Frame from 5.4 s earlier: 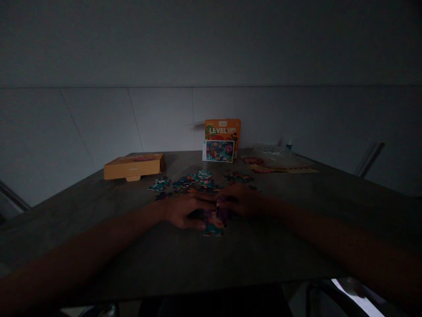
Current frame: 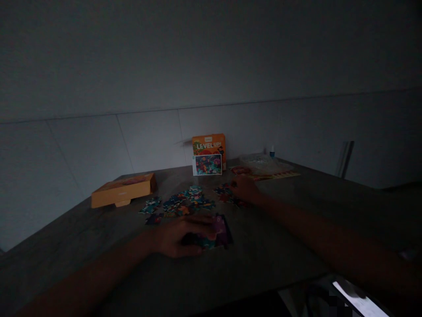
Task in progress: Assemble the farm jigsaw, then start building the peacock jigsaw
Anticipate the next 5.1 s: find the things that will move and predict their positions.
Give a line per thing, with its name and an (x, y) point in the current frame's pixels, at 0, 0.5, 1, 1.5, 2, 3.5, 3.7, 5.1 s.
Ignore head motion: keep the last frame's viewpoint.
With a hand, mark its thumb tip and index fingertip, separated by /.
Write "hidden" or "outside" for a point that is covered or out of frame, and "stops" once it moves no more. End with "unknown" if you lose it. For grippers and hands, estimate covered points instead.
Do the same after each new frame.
teal and red jigsaw piece: hidden hidden hidden hidden hidden hidden (231, 188) (205, 194)
left hand: (202, 257)/(218, 239) (202, 256)/(218, 239) (203, 256)/(219, 239) (202, 255)/(218, 237) (203, 255)/(218, 238) (201, 242)/(213, 227) (201, 242)/(212, 229) (197, 216)/(202, 195)
right hand: (229, 185)/(231, 186) (230, 186)/(231, 187) (229, 188)/(229, 188) (229, 188)/(230, 187) (228, 190)/(228, 189) (230, 188)/(234, 188) (227, 186)/(229, 184) (209, 204)/(205, 189)

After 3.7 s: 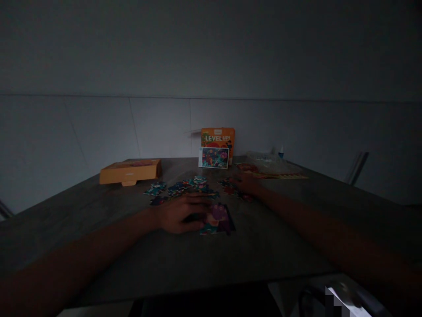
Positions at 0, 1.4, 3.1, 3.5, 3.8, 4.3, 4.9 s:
teal and red jigsaw piece: (235, 182) (211, 183) hidden hidden hidden hidden hidden
orange and blue jigsaw piece: hidden hidden hidden (236, 186) (216, 188) (211, 191) (212, 190)
left hand: (203, 227)/(214, 216) (200, 202)/(207, 182) (201, 222)/(214, 217) (200, 218)/(213, 204) (200, 220)/(212, 194) (199, 218)/(212, 199) (200, 215)/(212, 197)
right hand: (231, 180)/(232, 178) (214, 193)/(211, 177) (236, 186)/(235, 177) (231, 188)/(234, 170) (215, 196)/(211, 172) (213, 200)/(208, 185) (214, 197)/(210, 184)

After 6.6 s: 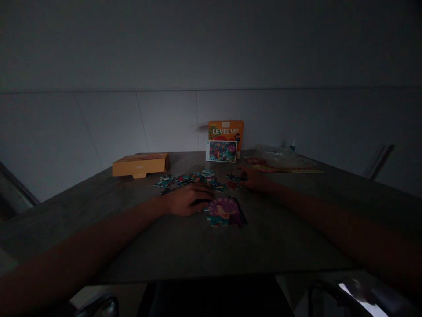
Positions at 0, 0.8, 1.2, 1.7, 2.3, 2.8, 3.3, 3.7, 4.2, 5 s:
dark blue patterned jigsaw piece: (241, 178) (218, 186) (205, 173) (196, 179) hidden hidden hidden hidden hidden hidden
dark teal and red jigsaw piece: hidden hidden (255, 190) (245, 186) (231, 180) (255, 180) hidden hidden hidden hidden
left hand: (209, 205)/(218, 204) (210, 202)/(221, 190) (201, 183)/(204, 173) (199, 187)/(198, 183) (205, 193)/(212, 176) (197, 187)/(197, 178) (197, 186)/(196, 179) (191, 184)/(193, 181) (181, 176)/(187, 172) (189, 182)/(191, 183)
right hand: (240, 184)/(235, 169) (222, 191)/(218, 173) (244, 177)/(244, 174) (246, 192)/(248, 187) (234, 179)/(232, 177) (254, 173)/(253, 174) (234, 181)/(234, 178) (239, 185)/(233, 185) (229, 175)/(226, 174) (201, 183)/(199, 171)

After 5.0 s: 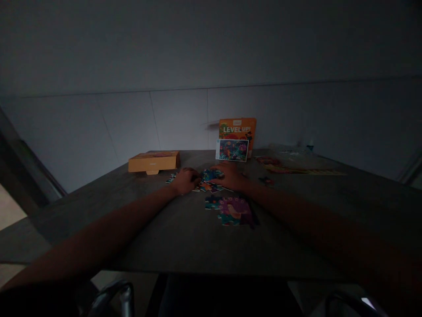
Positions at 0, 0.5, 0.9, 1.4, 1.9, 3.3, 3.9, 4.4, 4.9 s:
teal patterned jigsaw piece: (213, 174) (237, 174) (233, 176) (234, 176) (235, 176) hidden (240, 179) hidden hidden
left hand: (199, 180)/(201, 181) (205, 182)/(207, 176) (208, 185)/(208, 181) (205, 183)/(207, 179) (201, 179)/(204, 172) (215, 194)/(223, 195) (198, 175)/(204, 171) (187, 181)/(189, 173) (192, 175)/(195, 176)
right hand: (211, 182)/(209, 170) (238, 182)/(236, 171) (235, 181)/(230, 174) (230, 191)/(225, 185) (238, 174)/(233, 173) (235, 182)/(234, 176) (232, 184)/(234, 177) (236, 179)/(237, 177) (236, 178)/(236, 178)

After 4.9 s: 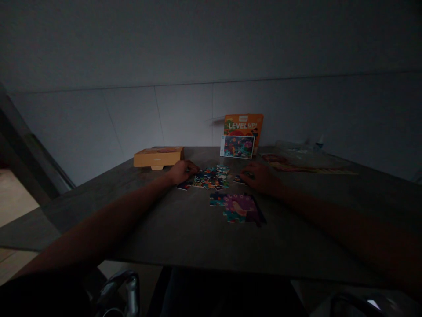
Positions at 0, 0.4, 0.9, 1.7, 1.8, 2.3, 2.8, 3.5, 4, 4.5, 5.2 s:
blue jigsaw piece: hidden hidden hidden (198, 168) (197, 169) (200, 162) (224, 172) (213, 167) (228, 182) hidden hidden
left hand: (196, 171)/(199, 172) (216, 174)/(219, 171) (207, 174)/(207, 169) (198, 175)/(197, 170) (198, 173)/(196, 169) (202, 167)/(196, 164) (225, 175)/(218, 175) (214, 169)/(207, 173) (224, 180)/(223, 182) (193, 163)/(187, 160) (205, 175)/(194, 175)
right hand: (241, 175)/(240, 174) (234, 182)/(225, 173) (240, 172)/(235, 169) (245, 175)/(244, 175) (245, 175)/(243, 174) (240, 174)/(235, 174) unknown

